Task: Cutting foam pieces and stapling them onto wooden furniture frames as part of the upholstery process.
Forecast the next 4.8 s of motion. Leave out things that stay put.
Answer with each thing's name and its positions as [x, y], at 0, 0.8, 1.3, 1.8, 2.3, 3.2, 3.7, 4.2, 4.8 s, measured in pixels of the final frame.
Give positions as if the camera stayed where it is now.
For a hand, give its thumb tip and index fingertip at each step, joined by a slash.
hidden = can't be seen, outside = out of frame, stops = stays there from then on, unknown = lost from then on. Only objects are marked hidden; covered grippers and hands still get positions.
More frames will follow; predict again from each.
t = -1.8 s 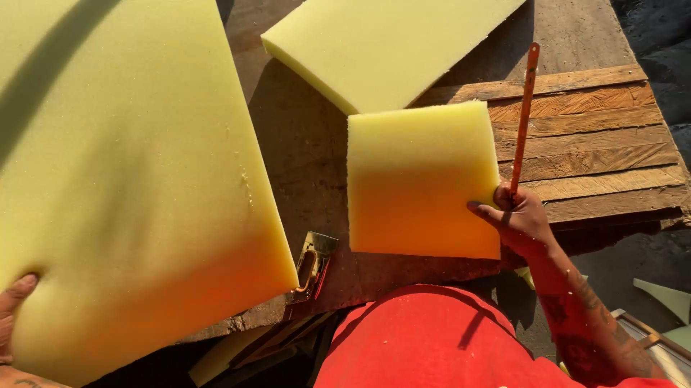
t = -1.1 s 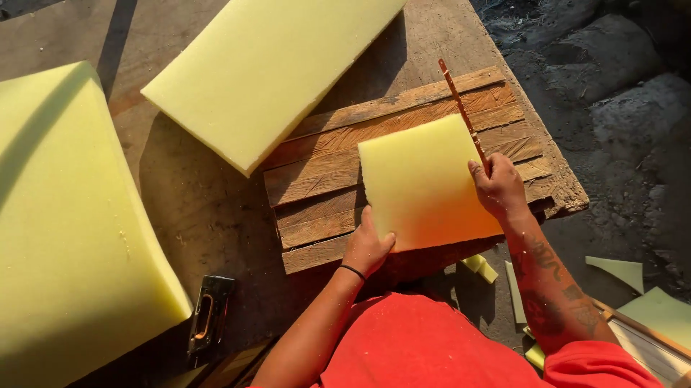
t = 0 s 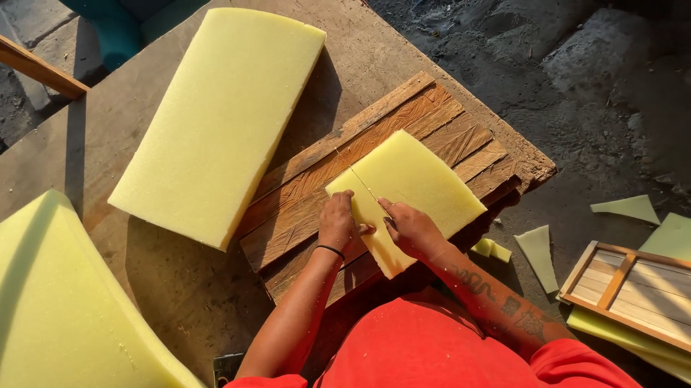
orange hacksaw blade: [365, 186] [348, 182] [350, 184] [394, 237] [498, 279] [354, 148] [412, 216] [482, 207] [393, 160]
left hand: [367, 228]/[352, 195] [363, 196]/[371, 182] [358, 194]/[370, 177] [374, 233]/[367, 178] [379, 230]/[369, 176] [372, 200]/[388, 160] [383, 202]/[389, 153] [390, 188]/[379, 124] [386, 196]/[401, 153]
right hand: [387, 219]/[380, 199] [367, 216]/[365, 204] [362, 215]/[366, 207] [418, 270]/[407, 250] [525, 347]/[522, 322] [380, 188]/[378, 193] [447, 260]/[432, 235] [515, 272]/[505, 244] [415, 185]/[401, 173]

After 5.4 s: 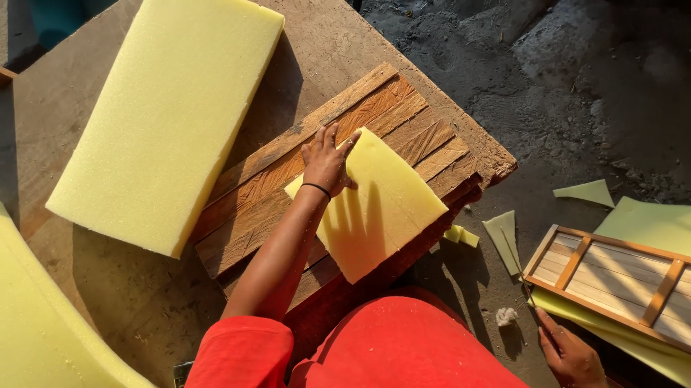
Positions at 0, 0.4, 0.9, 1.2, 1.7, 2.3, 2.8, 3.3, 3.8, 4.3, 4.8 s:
orange hacksaw blade: [529, 296] [397, 119] [378, 155] stops
metal staple gun: [182, 375] [182, 375] [182, 375] [182, 375] [182, 375] outside outside [157, 303] [187, 271] [167, 333] [226, 363]
yellow foam piece: [369, 203] [362, 201] [327, 214] [290, 250] [147, 280] [255, 150] stops
yellow foam strip: hidden hidden hidden hidden [353, 188] [212, 352] [260, 260] [228, 304] stops
left hand: [355, 189]/[358, 131] [348, 267]/[346, 277] [339, 260]/[343, 251] [254, 289]/[260, 289] [181, 339]/[201, 321] [222, 386]/[188, 372] [197, 380]/[192, 379] [175, 315]/[176, 313] [191, 290]/[189, 287] [165, 352]/[174, 342] [226, 373]/[226, 364]
right hand: [541, 334]/[538, 310] [424, 169]/[416, 150] [374, 236]/[370, 194] [383, 266]/[366, 213] [352, 223]/[370, 169] [236, 355]/[223, 314] [283, 276]/[274, 250] [255, 320]/[246, 293] [248, 324]/[243, 296] [257, 341]/[249, 297] [271, 343]/[247, 306]

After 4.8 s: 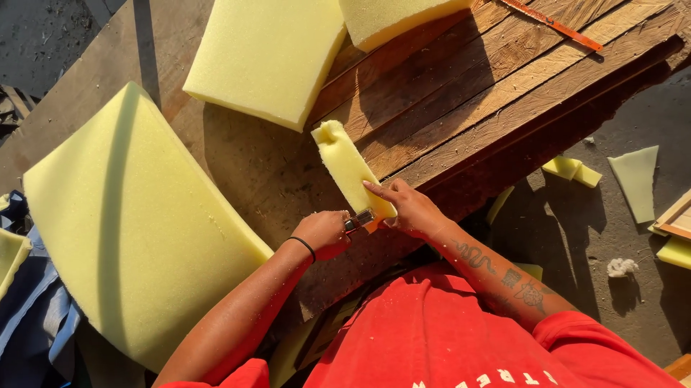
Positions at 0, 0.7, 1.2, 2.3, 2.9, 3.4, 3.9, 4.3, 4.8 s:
metal staple gun: [354, 222] [349, 223] [300, 251] [300, 251] [300, 251] [300, 251] [297, 255] [293, 231] [296, 123]
yellow foam piece: [402, 16] [402, 16] [402, 16] outside [359, 88] [412, 100] [402, 85] stops
yellow foam strip: hidden hidden hidden hidden hidden outside [298, 92] stops
left hand: [346, 240]/[344, 234] [344, 242]/[341, 232] [292, 155]/[287, 174] [311, 151]/[297, 150] [384, 127]/[361, 127] [413, 138]/[384, 133] [335, 248]/[305, 245] [308, 227]/[307, 239] [310, 153]/[308, 159]
right hand: [386, 225]/[366, 184] [403, 187]/[388, 166] [455, 192]/[457, 204] outside [403, 74]/[396, 57] outside [300, 94]/[296, 59] [320, 114]/[309, 70] [317, 122]/[310, 79]

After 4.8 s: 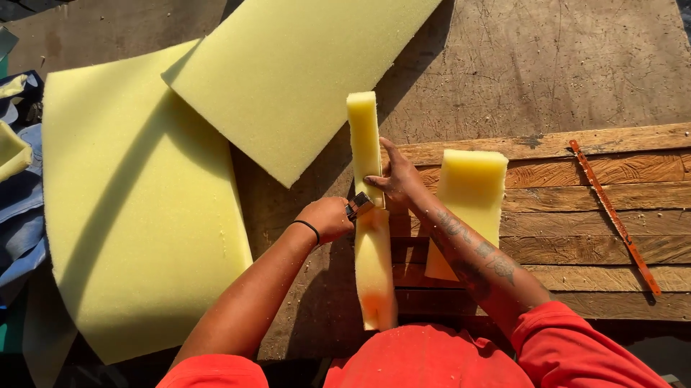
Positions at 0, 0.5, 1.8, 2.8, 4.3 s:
metal staple gun: [355, 208] [363, 197] [325, 193] [314, 225] [314, 225]
yellow foam strip: [366, 150] [365, 152] [368, 164] [346, 161] [380, 164]
left hand: [349, 224]/[343, 226] [351, 218]/[350, 217] [336, 193]/[312, 185] [343, 142]/[346, 142] [366, 136]/[358, 129]
right hand: [368, 182]/[382, 139] [352, 146]/[374, 93] [348, 138]/[356, 108] [341, 145]/[348, 149] [472, 310]/[502, 267]

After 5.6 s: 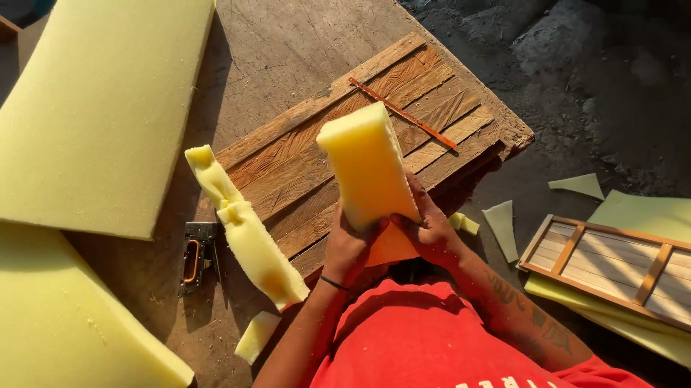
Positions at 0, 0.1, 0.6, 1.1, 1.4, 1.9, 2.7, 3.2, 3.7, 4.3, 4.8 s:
metal staple gun: [197, 259] [197, 259] [197, 259] [195, 259] [192, 257] [161, 281] [510, 162] [526, 144] [506, 149] [497, 112] [470, 108]
yellow foam piece: [370, 181] [374, 197] [308, 180] stops
yellow foam strip: hidden [449, 176] [510, 127] [469, 108] [478, 112] [481, 108] [479, 101] [484, 100] [491, 98] [485, 105] [483, 104]
left hand: [391, 224]/[365, 205] [367, 220]/[355, 201] [314, 191]/[274, 195] [210, 270]/[187, 280] [204, 261]/[179, 260] [165, 271]/[160, 278] [520, 181]/[510, 182] [536, 162]/[528, 166] [514, 167]/[508, 172] [505, 125]/[483, 132] [476, 129]/[464, 132]
right hand: [394, 220]/[402, 173] [457, 193]/[459, 151] [529, 141]/[516, 111] [487, 114]/[481, 100] [495, 118]/[495, 100] [496, 130]/[493, 105] [491, 124]/[477, 107] [488, 127]/[474, 107] [480, 110]/[463, 91] [465, 89]/[455, 83] [460, 85]/[461, 57]

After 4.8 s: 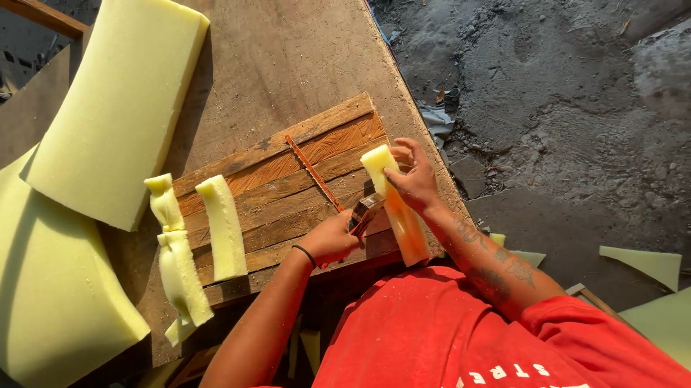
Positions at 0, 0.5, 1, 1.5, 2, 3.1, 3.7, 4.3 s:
metal staple gun: [364, 213] [372, 160] [363, 168] [356, 175] [340, 184] [258, 253] [309, 261] [374, 164]
yellow foam piece: [223, 227] [223, 227] [223, 227] [223, 227] [223, 227] [375, 166] [364, 89] [363, 93]
left hand: [360, 239]/[360, 232] [370, 189]/[361, 192] [359, 193]/[359, 193] [359, 195]/[354, 192] [349, 197]/[346, 196] [340, 197]/[318, 179] [320, 257]/[312, 264] [407, 172]/[415, 196]
right hand: [386, 172]/[395, 140] [404, 158]/[407, 152] [388, 160]/[402, 143] [391, 147]/[391, 146] [391, 152]/[390, 148] [390, 177]/[352, 166] [371, 89]/[345, 111] [370, 91]/[352, 117]

